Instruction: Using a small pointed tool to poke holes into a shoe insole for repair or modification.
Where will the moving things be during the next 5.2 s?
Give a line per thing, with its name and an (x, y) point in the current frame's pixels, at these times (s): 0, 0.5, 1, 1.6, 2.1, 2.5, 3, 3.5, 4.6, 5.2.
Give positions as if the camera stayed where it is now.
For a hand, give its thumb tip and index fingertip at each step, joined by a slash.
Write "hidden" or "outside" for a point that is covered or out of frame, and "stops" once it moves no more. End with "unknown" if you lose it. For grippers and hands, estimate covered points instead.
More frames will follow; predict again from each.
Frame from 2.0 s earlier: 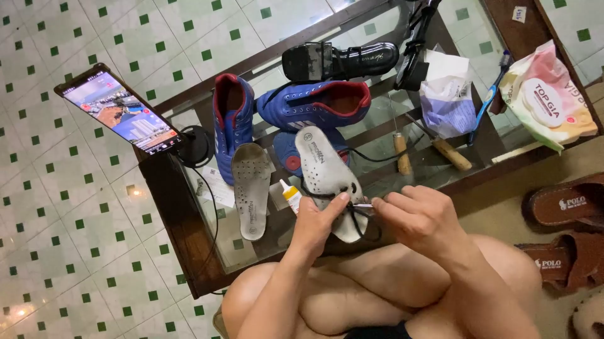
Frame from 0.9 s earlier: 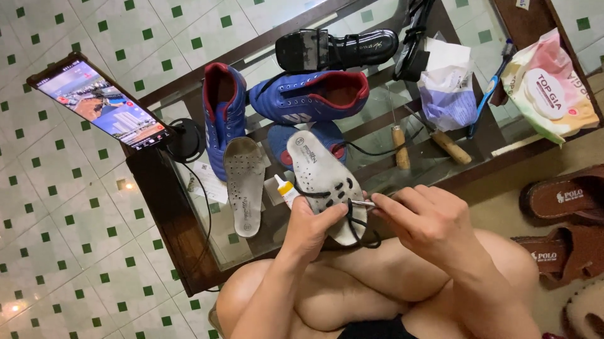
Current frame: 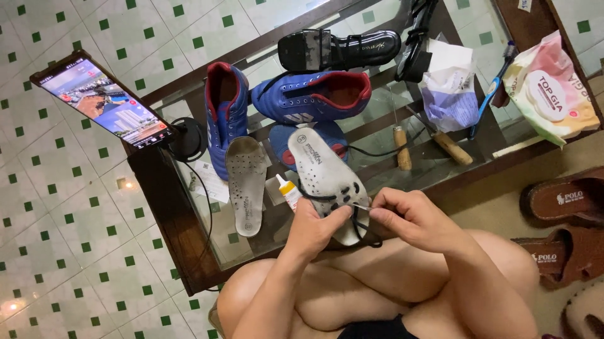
white insole threaded with black lace: (328, 184) (336, 184) (345, 179) (356, 174) (357, 176) (352, 181) (354, 184) (354, 176) (340, 162) (341, 162)
small pointed metal tool: (365, 208) (372, 213) (377, 203) (386, 186) (387, 185) (382, 192) (377, 205) (377, 201) (385, 184) (379, 183)
left hand: (351, 209)/(354, 200) (352, 213)/(352, 200) (336, 188)/(335, 170) (202, 137)/(153, 123) (201, 128)/(162, 112) (284, 152)/(316, 168) (353, 196)/(360, 191) (360, 195)/(364, 189) (352, 181)/(351, 186) (351, 191)/(355, 185)
right hand: (374, 211)/(377, 226) (376, 214)/(382, 215) (382, 211)/(381, 203) (392, 192)/(390, 188) (393, 191)/(390, 189) (389, 197)/(384, 194) (386, 211)/(383, 209) (385, 201)/(389, 206) (397, 193)/(393, 186) (392, 193)/(388, 187)

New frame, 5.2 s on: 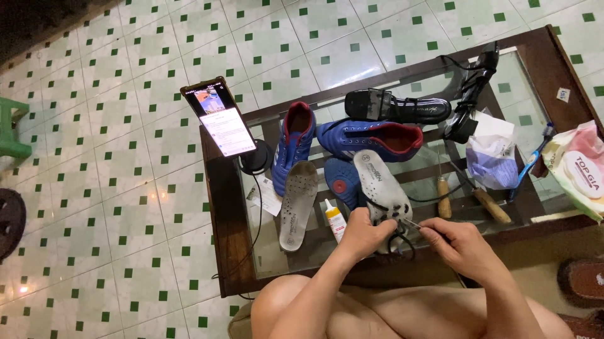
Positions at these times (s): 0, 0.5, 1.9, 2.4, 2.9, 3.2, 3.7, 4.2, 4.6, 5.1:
white insole threaded with black lace: (383, 198) (387, 198) (386, 205) (385, 204) (426, 220) (456, 234) (470, 236) (463, 243) (460, 238) (453, 217)
small pointed metal tool: (413, 224) (414, 226) (411, 232) (409, 229) (452, 239) (486, 256) (489, 250) (482, 250) (477, 246) (470, 228)
left hand: (390, 224)/(393, 221) (392, 227)/(394, 223) (396, 222)/(395, 221) (394, 219)/(390, 221) (383, 281)/(377, 293) outside outside/(380, 337) outside (136, 337)/(165, 279) (294, 266)/(272, 255)
right hand: (426, 234)/(421, 229) (424, 235)/(420, 232) (416, 237)/(422, 238) (415, 229)/(421, 231) (462, 247)/(461, 245) (497, 266)/(491, 261) (496, 259)/(494, 252) (487, 259)/(486, 253) (482, 252)/(478, 252) (470, 239)/(471, 239)

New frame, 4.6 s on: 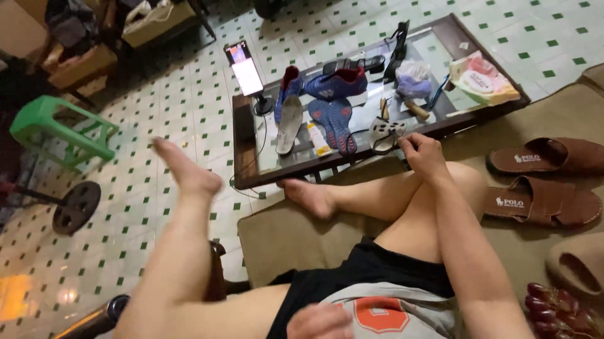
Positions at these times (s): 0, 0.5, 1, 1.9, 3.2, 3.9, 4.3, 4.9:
white insole threaded with black lace: (385, 133) (379, 120) (419, 142) (423, 157) (407, 144) stops
small pointed metal tool: (398, 137) (392, 126) (434, 156) (436, 171) (416, 158) stops
left hand: (143, 142)/(166, 147) (268, 187)/(251, 180) (242, 141)/(228, 140) (219, 72)/(213, 72) (229, 87)/(222, 81) (251, 90)/(216, 80) (251, 94)/(218, 84) (258, 98)/(216, 90)
right hand: (401, 140)/(401, 146) (392, 133)/(395, 137) (436, 162)/(435, 162) (439, 174)/(430, 172) (420, 162)/(418, 166) (417, 162)/(413, 166) stops

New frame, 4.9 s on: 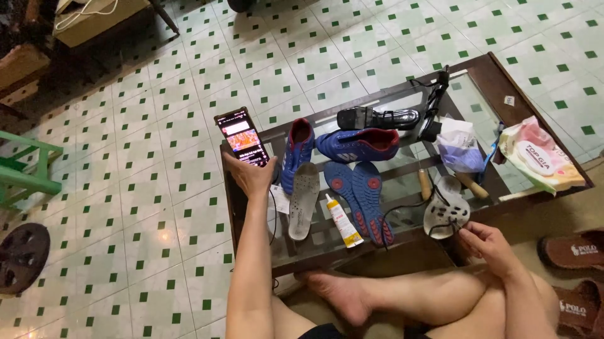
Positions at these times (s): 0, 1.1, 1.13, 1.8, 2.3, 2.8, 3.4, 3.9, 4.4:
white insole threaded with black lace: (446, 208) (432, 208) (433, 207) (425, 200) (412, 205) (371, 219) (363, 203) (360, 193) (356, 198)
small pointed metal tool: (460, 228) (442, 229) (442, 228) (434, 221) (424, 222) (394, 226) (396, 211) (405, 206) (402, 203)
right hand: (463, 233)/(465, 242) (446, 230)/(448, 243) (446, 230)/(448, 242) (438, 224)/(440, 235) (429, 227)/(419, 224) (401, 229)/(401, 231) (402, 207)/(406, 213) (413, 210)/(410, 201) (412, 209)/(408, 199)

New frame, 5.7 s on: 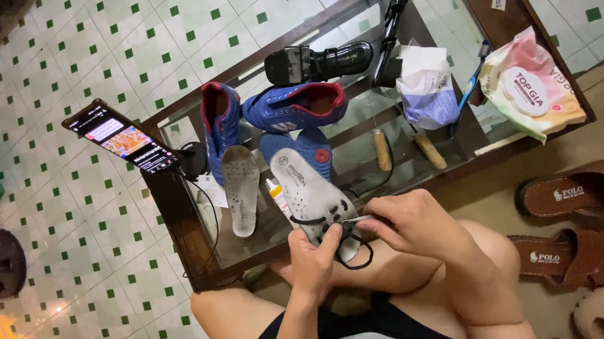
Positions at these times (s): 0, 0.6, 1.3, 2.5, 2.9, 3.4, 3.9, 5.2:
white insole threaded with black lace: (314, 201) (318, 202) (316, 202) outside outside outside (283, 312) (294, 295)
small pointed metal tool: (358, 219) (350, 224) (353, 220) outside outside outside outside (327, 325)
left hand: (334, 229)/(339, 219) (331, 230)/(338, 221) (333, 216)/(335, 213) outside outside outside outside (303, 314)/(311, 312)
right hand: (364, 225)/(373, 220) (365, 224)/(370, 225) (361, 219)/(365, 215) outside outside outside outside (341, 334)/outside

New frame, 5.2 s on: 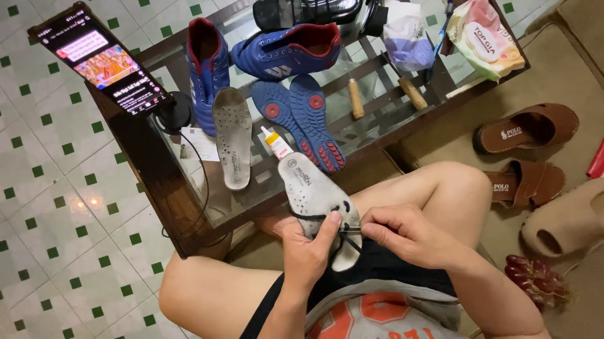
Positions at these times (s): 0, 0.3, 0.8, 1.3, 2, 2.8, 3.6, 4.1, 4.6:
white insole threaded with black lace: (321, 205) (317, 206) (312, 206) (309, 206) (309, 198) (334, 143) (325, 153) (330, 152) (338, 159)
small pointed metal tool: (353, 230) (354, 228) (357, 226) (357, 227) (353, 219) (374, 152) (377, 155) (377, 160) (385, 170)
left hand: (334, 218)/(338, 219) (331, 217)/(336, 218) (329, 218)/(332, 220) (328, 233)/(330, 233) (332, 228)/(336, 227) (350, 160)/(357, 165) (355, 167)/(351, 164) (364, 164)/(359, 168) (354, 172)/(359, 178)
right hand: (369, 232)/(367, 241) (364, 233)/(365, 227) (370, 227)/(371, 220) (371, 232)/(368, 220) (365, 227)/(367, 223) (381, 148)/(384, 143) (391, 158)/(387, 152) (390, 161)/(389, 161) (395, 170)/(400, 166)

